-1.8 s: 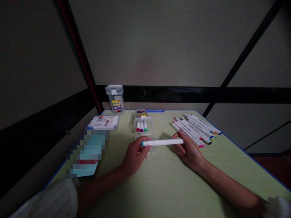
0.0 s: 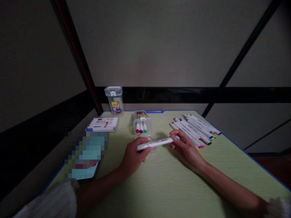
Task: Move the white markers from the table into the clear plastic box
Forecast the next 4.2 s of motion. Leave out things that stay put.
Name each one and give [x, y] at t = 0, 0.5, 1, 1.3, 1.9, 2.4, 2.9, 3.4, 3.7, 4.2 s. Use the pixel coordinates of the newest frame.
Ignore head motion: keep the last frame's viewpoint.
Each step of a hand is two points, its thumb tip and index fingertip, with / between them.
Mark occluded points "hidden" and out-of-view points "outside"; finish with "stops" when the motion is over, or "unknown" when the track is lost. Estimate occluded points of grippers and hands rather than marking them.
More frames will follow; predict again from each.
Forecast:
right hand: [172, 136]/[172, 135] [172, 139]/[172, 136] [170, 142]/[170, 141] [169, 144]/[171, 143] [167, 143]/[169, 144] [167, 146]/[169, 144] [167, 147]/[169, 145] [166, 147]/[167, 145] stops

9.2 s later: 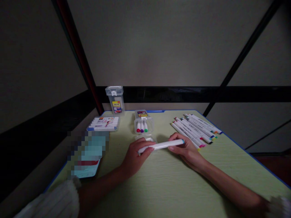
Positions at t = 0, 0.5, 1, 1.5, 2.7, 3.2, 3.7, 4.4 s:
right hand: [167, 148]/[170, 144] [167, 145]/[170, 144] [169, 139]/[172, 146] [169, 141]/[171, 143] [169, 145]/[168, 143] [169, 144]/[171, 143] [168, 145]/[170, 144] [170, 140]/[171, 144]

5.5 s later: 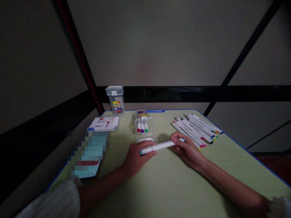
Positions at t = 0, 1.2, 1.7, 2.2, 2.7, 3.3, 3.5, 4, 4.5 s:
left hand: [156, 152]/[157, 147] [154, 152]/[154, 145] [155, 151]/[153, 150] [152, 148]/[149, 157] stops
right hand: [171, 139]/[173, 142] [171, 137]/[174, 142] [172, 136]/[175, 142] [174, 142]/[174, 141] stops

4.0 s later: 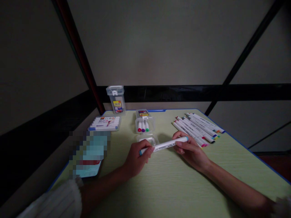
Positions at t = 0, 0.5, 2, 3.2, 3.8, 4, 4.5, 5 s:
left hand: [154, 147]/[150, 156] [154, 147]/[150, 156] [154, 147]/[150, 156] [154, 147]/[150, 156] [155, 150]/[152, 150] [155, 149]/[153, 148] [156, 151]/[154, 149] [157, 151]/[155, 150]
right hand: [175, 143]/[175, 141] [175, 143]/[174, 141] [175, 143]/[174, 141] [174, 142]/[174, 141] [175, 142]/[175, 141] [174, 142]/[175, 141] [173, 137]/[177, 145] [173, 138]/[176, 145]

